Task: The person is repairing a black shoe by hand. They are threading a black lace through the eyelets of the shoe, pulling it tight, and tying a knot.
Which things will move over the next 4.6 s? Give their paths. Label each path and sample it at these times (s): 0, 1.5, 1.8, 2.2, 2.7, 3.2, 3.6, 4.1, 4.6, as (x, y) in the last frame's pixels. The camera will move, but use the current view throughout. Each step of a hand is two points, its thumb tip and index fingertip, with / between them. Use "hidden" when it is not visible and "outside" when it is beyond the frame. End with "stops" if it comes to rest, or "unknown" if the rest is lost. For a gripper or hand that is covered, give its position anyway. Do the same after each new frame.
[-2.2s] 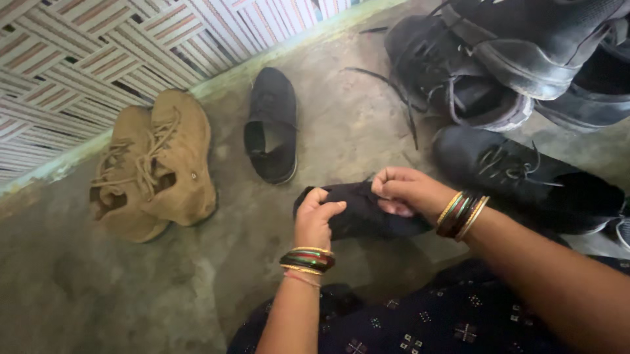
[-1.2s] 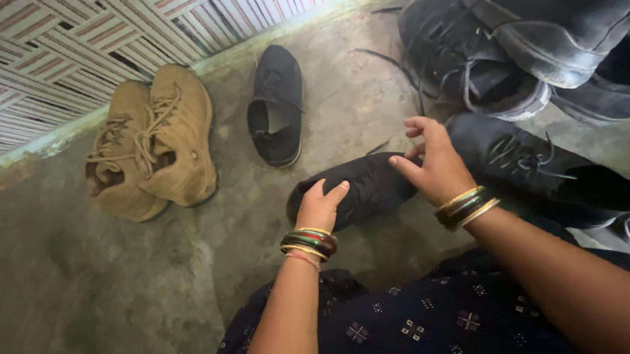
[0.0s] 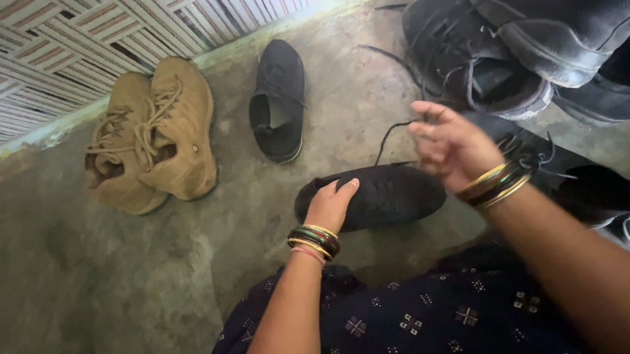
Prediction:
black canvas shoe: (370, 198) (355, 193) (355, 193) (352, 191) (345, 189) (352, 193) (355, 196) (370, 208) (368, 204)
black shoelace: (396, 128) (377, 168) (376, 166) (378, 160) (420, 154) (421, 127) (418, 153) (411, 160) (410, 153)
left hand: (354, 179)/(355, 184) (338, 179)/(337, 179) (335, 177)/(329, 176) (327, 176)/(319, 174) (318, 170)/(311, 170) (333, 174)/(331, 171) (342, 173)/(338, 181) (354, 178)/(345, 173) (345, 173)/(336, 168)
right hand: (427, 128)/(418, 106) (393, 169)/(399, 183) (397, 165)/(399, 183) (407, 152)/(400, 165) (467, 98)/(462, 90) (394, 182)/(369, 178) (381, 201)/(377, 192) (388, 205)/(400, 216) (404, 185)/(414, 205)

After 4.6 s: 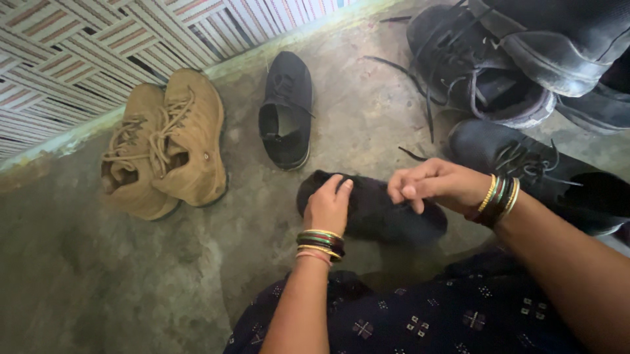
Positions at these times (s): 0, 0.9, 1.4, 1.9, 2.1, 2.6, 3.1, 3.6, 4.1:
black canvas shoe: (372, 209) (372, 218) (358, 212) (361, 208) (362, 207) (360, 207) (363, 210) (348, 203) (347, 201)
black shoelace: (411, 159) (413, 172) (414, 173) (391, 182) (436, 183) (412, 174) (377, 177) (419, 182) (413, 173)
left hand: (350, 180)/(341, 175) (360, 185)/(353, 180) (339, 181)/(334, 197) (342, 185)/(340, 188) (344, 183)/(333, 182) (351, 185)/(334, 183) (358, 193)/(342, 183) (341, 191)/(327, 184) (338, 188)/(324, 182)
right hand: (406, 189)/(416, 210) (396, 226)/(398, 229) (419, 146)/(423, 131) (386, 183)/(381, 178) (425, 140)/(431, 93) (388, 220)/(389, 215) (395, 211)/(407, 205) (408, 177)/(417, 188) (468, 139)/(467, 150)

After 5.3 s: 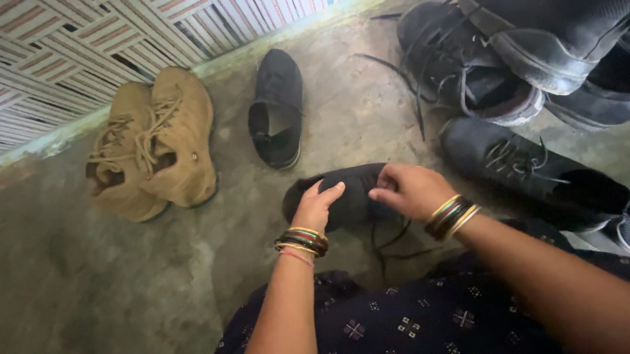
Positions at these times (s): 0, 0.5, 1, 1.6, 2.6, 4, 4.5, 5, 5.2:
black canvas shoe: (351, 198) (356, 198) (353, 198) (314, 187) (327, 173) (368, 214) (344, 127) (365, 181) (363, 182)
black shoelace: (384, 241) (385, 242) (379, 229) (411, 155) (397, 152) (413, 137) stops
left hand: (340, 183)/(346, 177) (346, 184)/(354, 178) (334, 182)/(331, 177) (289, 178)/(274, 179) (316, 176)/(302, 164) (341, 207)/(356, 196) (275, 181)/(261, 168) (277, 178)/(270, 174) (281, 173)/(278, 167)
right hand: (378, 192)/(386, 184) (384, 189)/(387, 183) (383, 175)/(387, 185) (611, 49)/(606, 85) (404, 165)/(408, 133) (388, 208)/(386, 172) (352, 197)/(402, 111) (369, 214)/(352, 149) (374, 215)/(355, 152)

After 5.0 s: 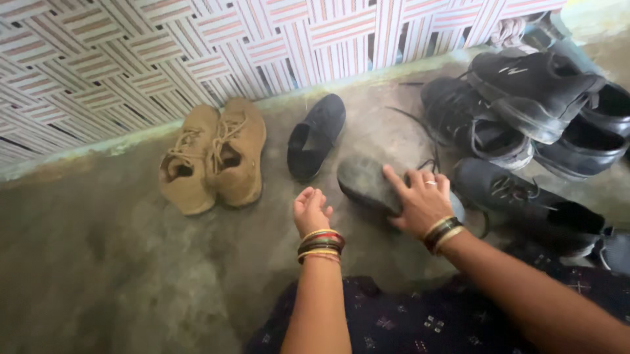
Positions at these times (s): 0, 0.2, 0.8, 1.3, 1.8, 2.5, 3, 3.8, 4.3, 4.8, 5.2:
black canvas shoe: (394, 193) (390, 195) (381, 233) (345, 209) (348, 199) (383, 227) (382, 216) (384, 212) (382, 214) (378, 216) (373, 218)
black shoelace: (433, 163) (433, 163) (433, 163) (433, 163) (434, 203) (435, 221) (413, 206) (412, 201) (412, 203) (465, 236) (483, 214)
left hand: (317, 188)/(310, 186) (322, 184)/(319, 181) (368, 216)/(359, 201) (346, 202)/(331, 202) (340, 198)/(324, 195) (377, 213)/(381, 222) (364, 192)/(384, 198) (359, 188)/(389, 196) (357, 189)/(386, 197) (374, 220)/(360, 230) (355, 228)/(361, 221)
right hand: (394, 221)/(387, 166) (397, 223)/(386, 172) (428, 191)/(421, 189) (434, 205)/(424, 185) (418, 187)/(416, 182) (419, 213)/(412, 211) (407, 212)/(404, 208) (408, 208)/(406, 204) (407, 211)/(405, 207) stops

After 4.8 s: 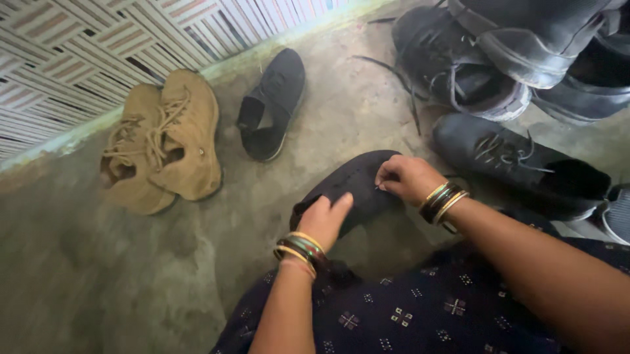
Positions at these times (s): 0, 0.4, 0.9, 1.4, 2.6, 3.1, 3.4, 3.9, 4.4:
black canvas shoe: (349, 195) (349, 194) (350, 194) (351, 195) (332, 214) (360, 191) (393, 188) (381, 208) (383, 211)
black shoelace: (443, 218) (461, 185) (461, 185) (464, 186) (445, 196) (459, 183) (468, 185) (456, 189) (446, 188)
left hand: (344, 201)/(332, 212) (330, 209)/(336, 199) (342, 200)/(349, 187) (344, 213)/(357, 198) (351, 203)/(347, 211) (412, 215)/(401, 223) (413, 210)/(400, 213) (335, 178)/(322, 180) (346, 189)/(321, 179)
right hand: (383, 187)/(380, 181) (384, 190)/(381, 185) (381, 189)/(379, 184) (381, 188)/(379, 183) (370, 220)/(369, 211) (393, 199)/(383, 206) (386, 201)/(373, 198) (380, 202)/(366, 200) (382, 206)/(370, 204)

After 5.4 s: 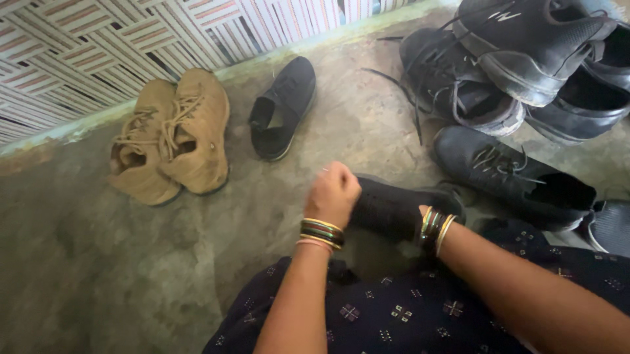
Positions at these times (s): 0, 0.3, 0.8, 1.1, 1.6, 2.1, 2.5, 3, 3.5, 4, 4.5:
black canvas shoe: (396, 209) (410, 203) (391, 223) (343, 204) (321, 203) (327, 203) (327, 203) (336, 196) (347, 195) (403, 191) (387, 190)
black shoelace: (356, 187) (299, 192) (388, 208) (452, 220) (393, 163) (345, 152) (379, 187) (377, 192) (294, 197) (414, 252) (407, 252)
left hand: (349, 174)/(343, 175) (210, 173)/(217, 171) (366, 219)/(354, 207) (318, 205)/(308, 203) (362, 188)/(353, 157) (304, 163)/(301, 161) (231, 149)/(228, 147) (329, 180)/(333, 175) (391, 202)/(390, 196) (386, 177)/(389, 167) (344, 158)/(335, 150)
right hand: (373, 210)/(363, 208) (405, 210)/(397, 209) (389, 223)/(380, 221) (413, 176)/(401, 171) (427, 157)/(412, 155) (457, 126)/(439, 122) (606, 55)/(588, 47) (382, 168)/(374, 167) (398, 209)/(400, 209) (388, 203)/(387, 204) (387, 202)/(386, 202)

